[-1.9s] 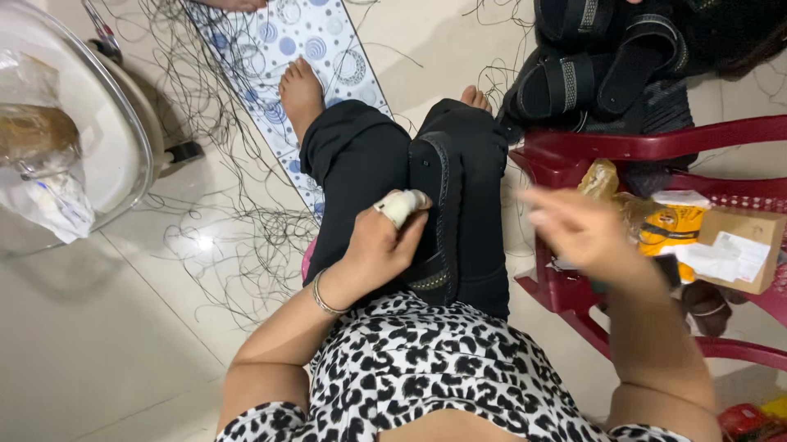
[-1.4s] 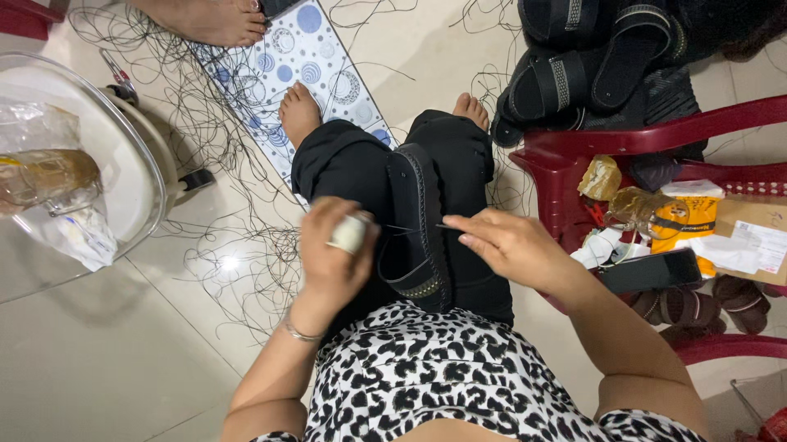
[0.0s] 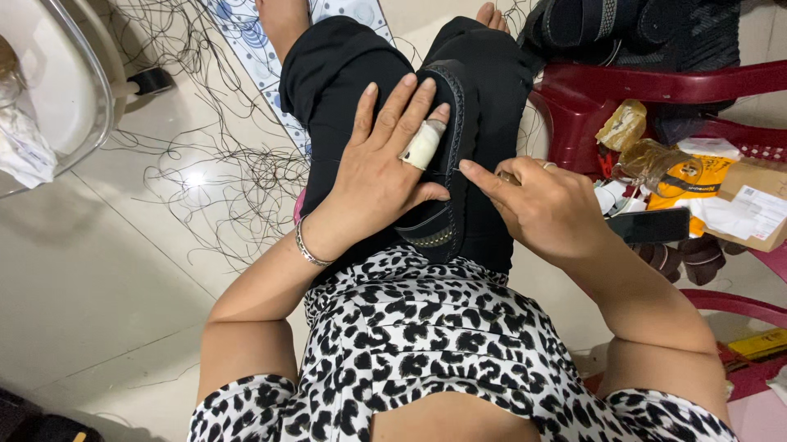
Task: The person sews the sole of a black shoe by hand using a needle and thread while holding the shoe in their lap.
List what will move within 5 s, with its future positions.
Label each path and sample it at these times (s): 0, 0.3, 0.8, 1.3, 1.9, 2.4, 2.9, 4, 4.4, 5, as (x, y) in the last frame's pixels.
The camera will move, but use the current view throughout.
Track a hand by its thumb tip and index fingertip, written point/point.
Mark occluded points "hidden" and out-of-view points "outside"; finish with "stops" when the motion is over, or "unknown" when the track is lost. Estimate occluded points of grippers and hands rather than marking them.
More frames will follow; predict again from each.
black sandal: (443, 160) (446, 159) (442, 170) (438, 168) (443, 160) (448, 158) (441, 162) (441, 162) (450, 140) (444, 159)
sewing awl needle: (494, 176) (489, 173) (449, 167) (464, 169) (508, 187) (441, 200) hidden hidden (534, 206) (511, 172)
black sewing thread: (448, 171) (442, 170) (433, 169) (434, 166) (471, 175) (425, 191) (376, 156) (381, 125) (397, 138) (416, 102)
left hand: (461, 198)/(446, 103) (455, 196)/(449, 104) (454, 191)/(448, 111) (432, 177)/(435, 162) (443, 170)/(401, 191) (410, 194)/(433, 170) (98, 112)/(95, 98) (255, 18)/(285, 18) (474, 205)/(466, 149) (409, 152)/(376, 70)
right hand: (488, 178)/(464, 165) (499, 181)/(466, 165) (462, 173)/(458, 161) (463, 176)/(461, 140) (509, 178)/(495, 187) (446, 203)/(432, 194) unknown

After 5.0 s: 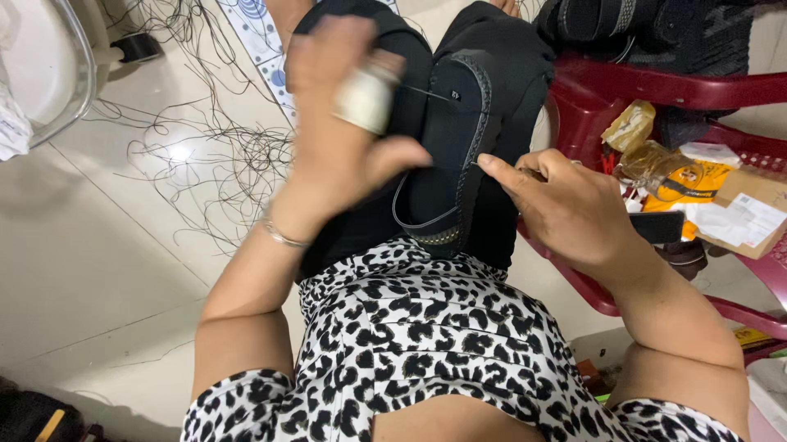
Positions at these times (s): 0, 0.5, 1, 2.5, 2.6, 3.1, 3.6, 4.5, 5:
black sandal: (450, 153) (457, 140) (463, 136) (462, 147) (463, 146) (458, 156) stops
sewing awl needle: (519, 171) (483, 162) (502, 169) (555, 179) (538, 192) (596, 219) (564, 212) (514, 199) (539, 186)
black sewing thread: (428, 93) (412, 87) (424, 87) (488, 167) (492, 175) (512, 193) (385, 156) (489, 177) (404, 118)
left hand: (417, 146)/(386, 55) (456, 193)/(448, 140) (459, 177)/(457, 164) (464, 190)/(462, 176) (480, 184)/(459, 181) (471, 176)/(453, 174) outside (415, 81)/(416, 53) outside/(298, 1)
right hand: (522, 181)/(488, 159) (476, 167)/(482, 145) (524, 182)/(501, 140) (519, 175)/(516, 145) (509, 196)/(505, 171) (559, 224)/(553, 221) (662, 188)/(655, 197) (508, 200)/(497, 198) (573, 124)/(546, 160)

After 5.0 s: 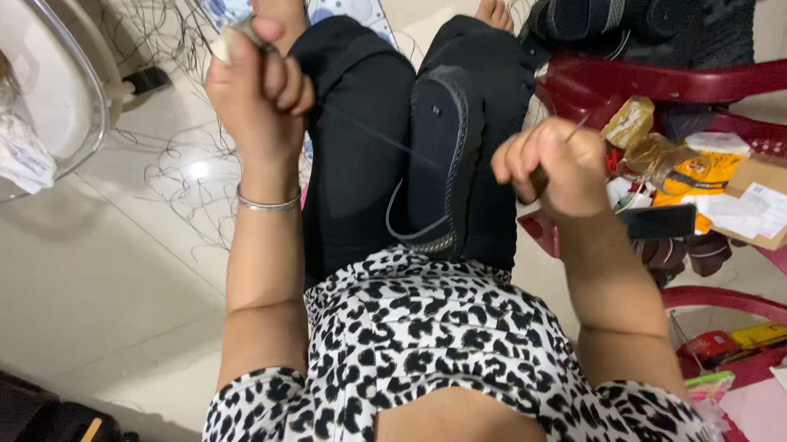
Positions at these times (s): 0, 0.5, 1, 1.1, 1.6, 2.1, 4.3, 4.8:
sewing awl needle: (520, 194) (549, 176) (518, 177) (515, 179) (484, 164) (582, 174) (566, 171) (530, 173)
black sewing thread: (381, 138) (385, 161) (438, 174) (439, 171) (445, 165) (490, 173) (386, 152) (452, 169)
left hand: (228, 33)/(276, 37) (140, 112)/(144, 131) (461, 198)/(451, 93) (472, 194)/(457, 93) (440, 226)/(430, 220) (436, 164)/(422, 163) (132, 87)/(151, 101) (472, 199)/(469, 81)
right hand: (547, 133)/(527, 168) (550, 182)/(543, 138) (527, 208)/(484, 161) (514, 200)/(481, 161) (475, 170)/(485, 140) (575, 177)/(553, 133) (548, 178)/(550, 134) (528, 188)/(490, 157)

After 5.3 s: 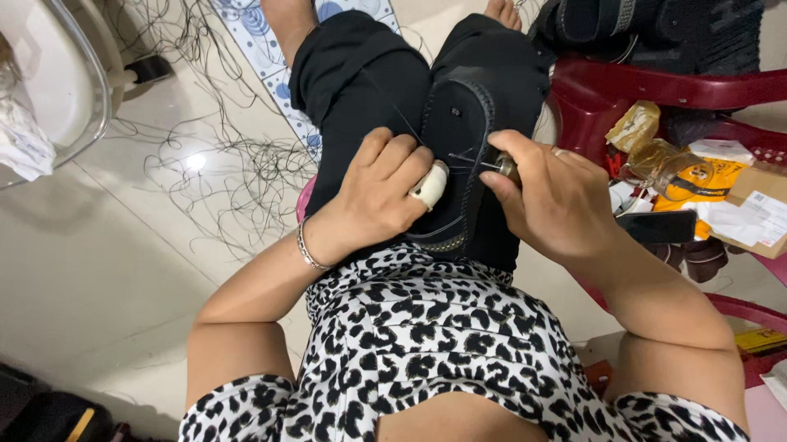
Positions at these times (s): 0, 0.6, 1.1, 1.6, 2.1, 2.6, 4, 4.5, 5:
black sandal: (455, 160) (455, 176) (451, 180) (461, 180) (454, 183) (454, 167) (447, 163) stops
sewing awl needle: (499, 166) (572, 182) (631, 187) (539, 193) (486, 204) (480, 190) (605, 153) (549, 189) (563, 174)
black sewing thread: (412, 123) (482, 182) (407, 163) (485, 169) (427, 198) (448, 175) (468, 163) (479, 157) (482, 160)
left hand: (445, 176)/(445, 174) (435, 175)/(443, 143) (79, 154)/(41, 140) (460, 162)/(436, 174) (396, 124)/(380, 113) (462, 155)/(425, 171) (387, 170)/(393, 157) (347, 134)/(403, 109) (321, 74)/(298, 47)
right hand: (486, 174)/(497, 139) (580, 188)/(540, 152) (590, 179)/(583, 149) (515, 173)/(508, 189) (465, 191)/(476, 207) (459, 179)/(466, 191) (615, 128)/(600, 135) (542, 164)/(545, 132) (551, 133)/(531, 166)

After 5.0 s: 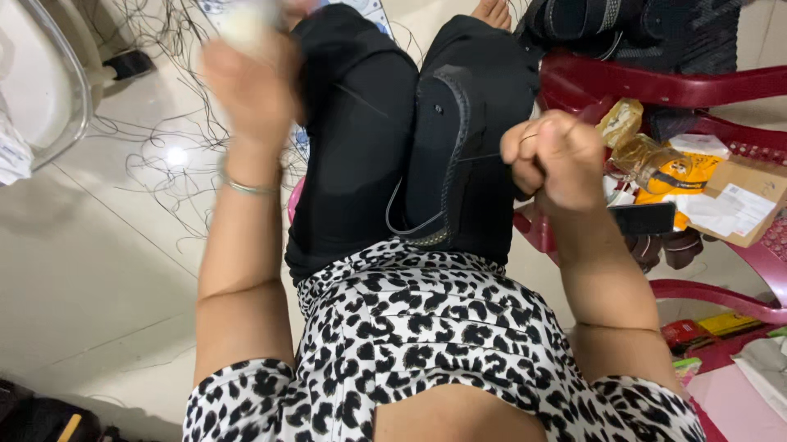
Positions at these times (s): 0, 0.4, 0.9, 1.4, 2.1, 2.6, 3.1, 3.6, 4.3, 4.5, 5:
black sandal: (437, 157) (437, 157) (447, 160) (455, 140) (452, 162) (450, 164) (448, 173) (453, 159) stops
sewing awl needle: (551, 171) (566, 156) (523, 162) (497, 149) (532, 165) (550, 191) (512, 191) (527, 191) (554, 191) (564, 191) (640, 148)
black sewing thread: (473, 158) (358, 142) (452, 153) (455, 150) (483, 161) (482, 174) (468, 173) (460, 180) (416, 127) (480, 186) (374, 143)
left hand: (310, 72)/(287, 45) (106, 83)/(145, 108) (468, 184)/(471, 65) (457, 204)/(447, 197) (454, 156)/(426, 166) (448, 141)/(415, 155) (455, 161)/(467, 144) (390, 195)/(387, 192) (335, 67)/(331, 48) (449, 185)/(448, 155) (182, 91)/(175, 88)
right hand: (541, 133)/(521, 164) (551, 161)/(551, 115) (515, 184)/(487, 146) (484, 156)/(493, 121) (532, 160)/(521, 168) (529, 176)/(521, 181) (492, 179)/(482, 168) (748, 121)/(715, 115) (569, 117)/(535, 152) (533, 165)/(510, 179) (642, 149)/(638, 137)

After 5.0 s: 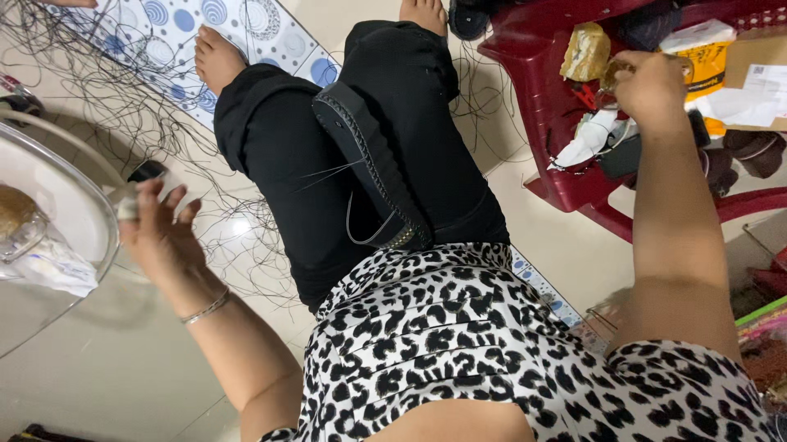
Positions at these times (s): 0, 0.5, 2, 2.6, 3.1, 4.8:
sewing awl needle: (622, 70) (621, 77) (378, 146) (520, 138) (492, 147) hidden
black sewing thread: (330, 172) (321, 167) (356, 157) (422, 153) (411, 161) (382, 177)
left hand: (144, 192)/(143, 191) (149, 176)/(137, 169) (371, 195)/(356, 192) (333, 162)/(335, 147) (355, 149)/(336, 187) (318, 220)/(297, 225)
right hand: (623, 71)/(616, 59) (632, 77)/(622, 40) (383, 155)/(380, 129) (521, 148)/(495, 119) (461, 161)/(457, 159) unknown

